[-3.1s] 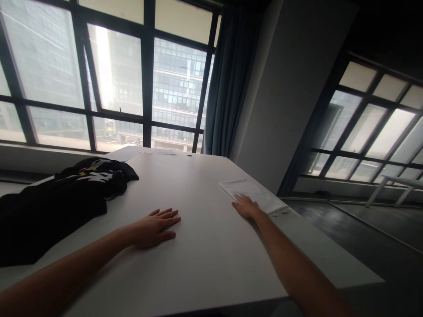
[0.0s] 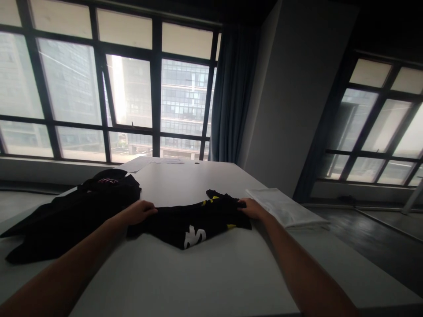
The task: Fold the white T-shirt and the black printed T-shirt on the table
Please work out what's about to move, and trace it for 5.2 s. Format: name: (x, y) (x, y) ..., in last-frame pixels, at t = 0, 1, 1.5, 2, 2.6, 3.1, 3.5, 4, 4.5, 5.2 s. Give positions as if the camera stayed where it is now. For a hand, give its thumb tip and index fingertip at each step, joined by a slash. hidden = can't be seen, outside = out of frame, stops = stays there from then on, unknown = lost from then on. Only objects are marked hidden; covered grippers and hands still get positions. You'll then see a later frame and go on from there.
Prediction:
black T-shirt with white and yellow print: (192, 222) (186, 217) (200, 213) (201, 213) (194, 242) (195, 241) (191, 220) (194, 208) (194, 211) (196, 221)
left hand: (159, 213)/(154, 217) (142, 196)/(142, 199) (166, 216)/(168, 207) (159, 217)/(169, 207) (147, 213)/(144, 213) (155, 217)/(150, 219) (150, 181)/(145, 183) (169, 198)/(166, 194) (163, 219)/(162, 206) (165, 220)/(166, 209)
right hand: (239, 209)/(237, 204) (250, 170)/(250, 165) (234, 204)/(234, 205) (231, 212)/(228, 206) (249, 200)/(253, 201) (243, 207)/(241, 206) (243, 168)/(243, 167) (222, 196)/(222, 191) (244, 217)/(241, 215) (241, 212)/(240, 205)

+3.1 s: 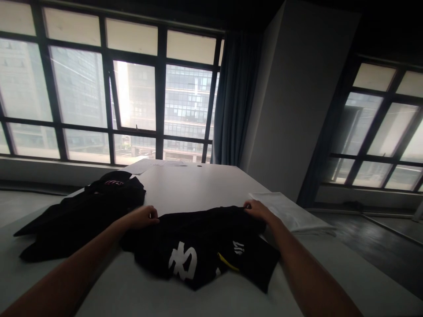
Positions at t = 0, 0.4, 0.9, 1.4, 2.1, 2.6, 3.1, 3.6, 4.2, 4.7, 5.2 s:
black T-shirt with white and yellow print: (200, 244) (196, 223) (197, 212) (197, 214) (198, 225) (196, 236) (194, 222) (193, 213) (195, 208) stops
left hand: (160, 219)/(155, 221) (156, 183)/(150, 185) (173, 200)/(170, 196) (167, 221)/(166, 208) (170, 222)/(170, 211) (165, 219)/(165, 213) (171, 194)/(166, 189) (174, 202)/(174, 195) (140, 228)/(151, 220) (130, 236)/(137, 229) (124, 230)/(126, 228)
right hand: (246, 210)/(244, 209) (247, 171)/(246, 171) (225, 199)/(225, 194) (247, 221)/(244, 219) (245, 215)/(243, 209) (243, 218)/(243, 209) (222, 195)/(226, 190) (224, 197)/(224, 192) (249, 233)/(244, 229) (239, 231)/(239, 234) (269, 228)/(259, 222)

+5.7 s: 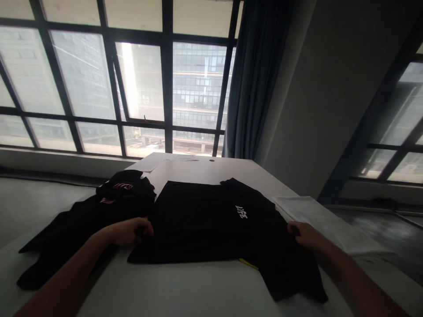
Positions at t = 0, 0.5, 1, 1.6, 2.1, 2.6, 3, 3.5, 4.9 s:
black T-shirt with white and yellow print: (210, 225) (218, 227) (219, 236) (215, 226) (216, 226) (214, 233) (212, 236) (212, 234) (200, 236)
left hand: (134, 243)/(150, 237) (156, 231)/(154, 230) (148, 239)/(145, 236) (152, 232)/(151, 224) (149, 236)/(148, 221) unknown
right hand: (301, 239)/(291, 234) (314, 259)/(287, 227) (304, 249)/(303, 250) (282, 235)/(279, 225) (295, 244)/(284, 223) (304, 243)/(289, 227) (267, 224)/(265, 223) (273, 217)/(270, 209) unknown

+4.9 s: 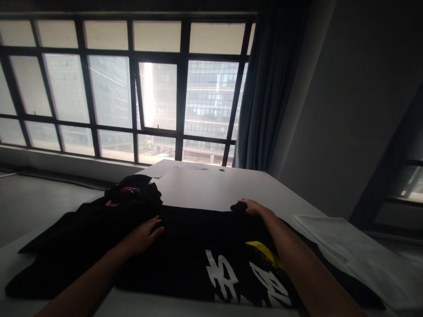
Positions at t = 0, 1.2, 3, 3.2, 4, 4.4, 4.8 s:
black T-shirt with white and yellow print: (208, 255) (226, 265) (233, 267) (233, 270) (230, 273) (226, 273) (222, 266)
left hand: (163, 228)/(163, 222) (169, 213)/(170, 215) (143, 260)/(152, 230) (130, 271)/(152, 231) (152, 253)/(152, 238) (155, 250)/(145, 250) (154, 254)/(147, 251)

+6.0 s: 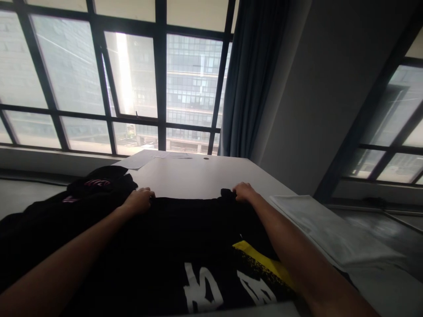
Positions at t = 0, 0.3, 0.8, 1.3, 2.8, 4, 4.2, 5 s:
black T-shirt with white and yellow print: (195, 254) (197, 251) (206, 264) (209, 264) (202, 251) (191, 222) (185, 221) (215, 250)
left hand: (149, 201)/(154, 199) (142, 200)/(147, 199) (132, 227)/(138, 226) (135, 235)/(131, 240) (150, 231)/(154, 215) (142, 239)/(150, 223) (149, 243)/(157, 228) outside
right hand: (238, 199)/(232, 194) (271, 214)/(271, 211) (300, 228)/(288, 224) (291, 249)/(292, 249) unknown

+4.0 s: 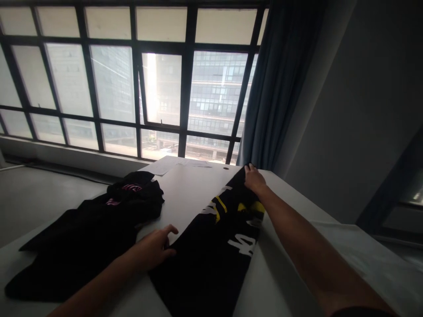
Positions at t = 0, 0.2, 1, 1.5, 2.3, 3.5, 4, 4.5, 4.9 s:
black T-shirt with white and yellow print: (218, 240) (212, 238) (250, 279) (254, 283) (240, 253) (240, 262) (257, 307) (230, 271) (231, 273)
left hand: (173, 252)/(179, 235) (181, 258)/(186, 241) outside outside (217, 276)/(211, 250) (198, 296)/(210, 282) outside unknown
right hand: (247, 180)/(246, 169) (222, 195)/(220, 187) (284, 273)/(272, 264) outside/(292, 313) (276, 275)/(270, 260) (296, 299)/(273, 274) outside (264, 268)/(259, 245) (267, 271)/(255, 254)

